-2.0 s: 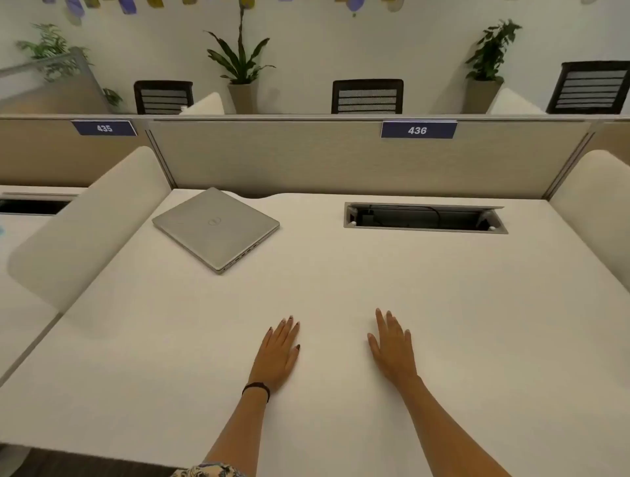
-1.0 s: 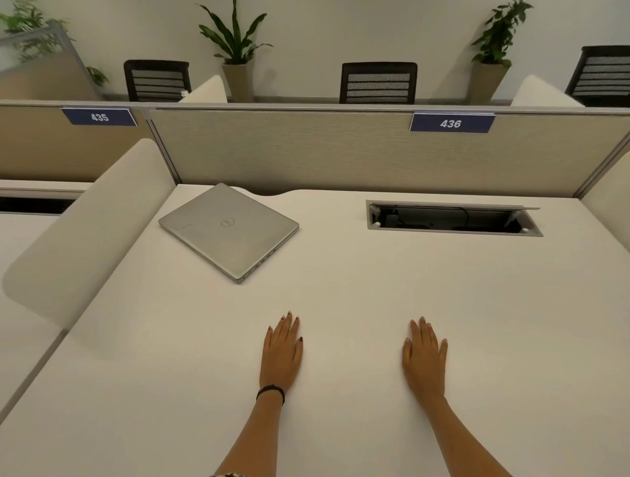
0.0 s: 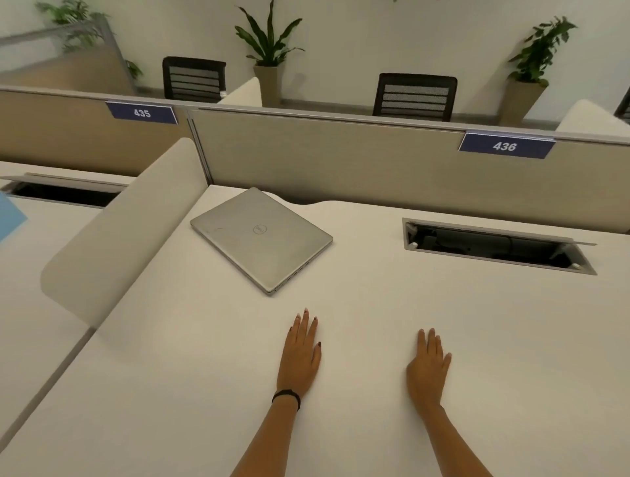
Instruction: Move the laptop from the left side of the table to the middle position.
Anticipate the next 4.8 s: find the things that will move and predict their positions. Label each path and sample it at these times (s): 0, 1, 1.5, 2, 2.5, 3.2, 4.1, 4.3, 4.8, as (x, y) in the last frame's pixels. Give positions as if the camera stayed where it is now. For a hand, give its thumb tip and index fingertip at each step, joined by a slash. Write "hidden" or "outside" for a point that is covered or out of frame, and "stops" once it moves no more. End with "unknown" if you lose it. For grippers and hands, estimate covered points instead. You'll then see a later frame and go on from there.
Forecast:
silver Dell laptop: (261, 233) (261, 233) (261, 233) (260, 232) (261, 232) (270, 232) (272, 251) (274, 262) (297, 289)
left hand: (316, 341)/(312, 313) (227, 251)/(214, 235) (216, 221)/(201, 216) (216, 213)/(202, 215) (212, 209)/(199, 215) (218, 216)/(209, 232) (211, 244)/(199, 261) (210, 256)/(197, 274) (220, 281)/(218, 296)
right hand: (426, 363)/(428, 330) (296, 279)/(307, 264) (298, 268)/(305, 263) (306, 260)/(309, 259) (300, 262)/(302, 259) (313, 249)/(317, 254) (328, 261)/(327, 271) (335, 272)/(333, 285) (372, 302)/(371, 320)

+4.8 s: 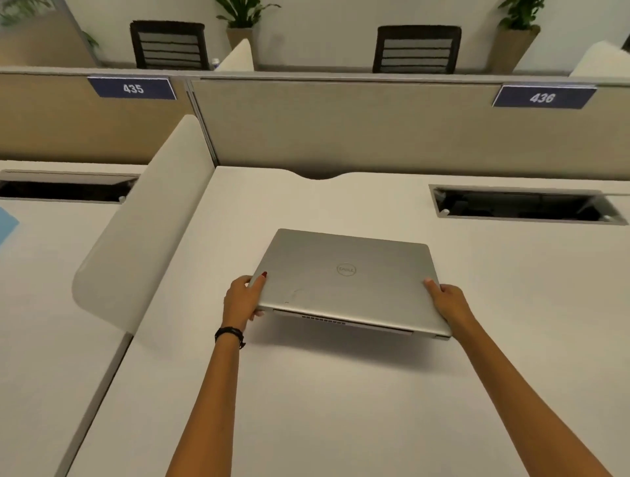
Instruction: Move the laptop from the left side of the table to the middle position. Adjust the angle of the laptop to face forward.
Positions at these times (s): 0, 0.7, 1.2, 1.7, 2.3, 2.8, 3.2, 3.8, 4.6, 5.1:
silver Dell laptop: (346, 273) (476, 339) (519, 371) (520, 373) (522, 375) (522, 375) (516, 371) (516, 357) (511, 355) (469, 349)
left hand: (266, 274)/(265, 290) (384, 334)/(370, 321) (426, 385)/(405, 365) (428, 392)/(424, 413) (431, 391)/(420, 420) (493, 438)/outside (512, 444)/(521, 464) (493, 398)/(487, 406) (461, 363)/(455, 373) (422, 323)/(401, 319)
right hand: (426, 279)/(424, 297) (570, 359)/(561, 370) (618, 383)/(602, 385) (615, 378)/(601, 361) (609, 373)/(609, 367) (571, 339)/(571, 314) (522, 323)/(519, 303) (532, 316)/(542, 318) (552, 336)/(584, 354) (525, 365)/(552, 391)

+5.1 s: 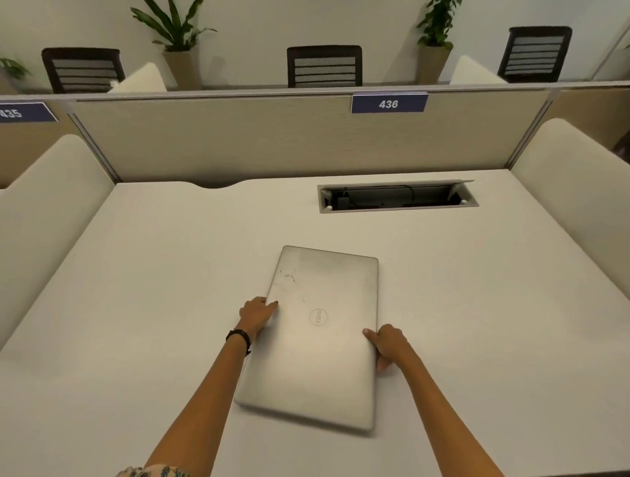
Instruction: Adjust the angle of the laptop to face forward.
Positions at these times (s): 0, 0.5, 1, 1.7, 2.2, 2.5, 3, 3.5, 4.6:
silver Dell laptop: (318, 320) (318, 319) (319, 317) (328, 316) (338, 317) (338, 324) (338, 332) (338, 333) (337, 306)
left hand: (277, 302)/(267, 303) (223, 353)/(230, 353) (263, 384)/(281, 419) (261, 369)/(276, 400) (268, 323)/(256, 342) (263, 316)/(252, 330) (264, 316)/(250, 332) (257, 353)/(251, 343) (258, 322)/(254, 311)
right hand: (364, 328)/(380, 345) (344, 270)/(347, 277) (323, 271)/(330, 252) (349, 260)/(362, 264) (399, 290)/(416, 295) (408, 306)/(418, 323) (421, 324)/(430, 345) (430, 339)/(426, 339) (430, 324)/(421, 313)

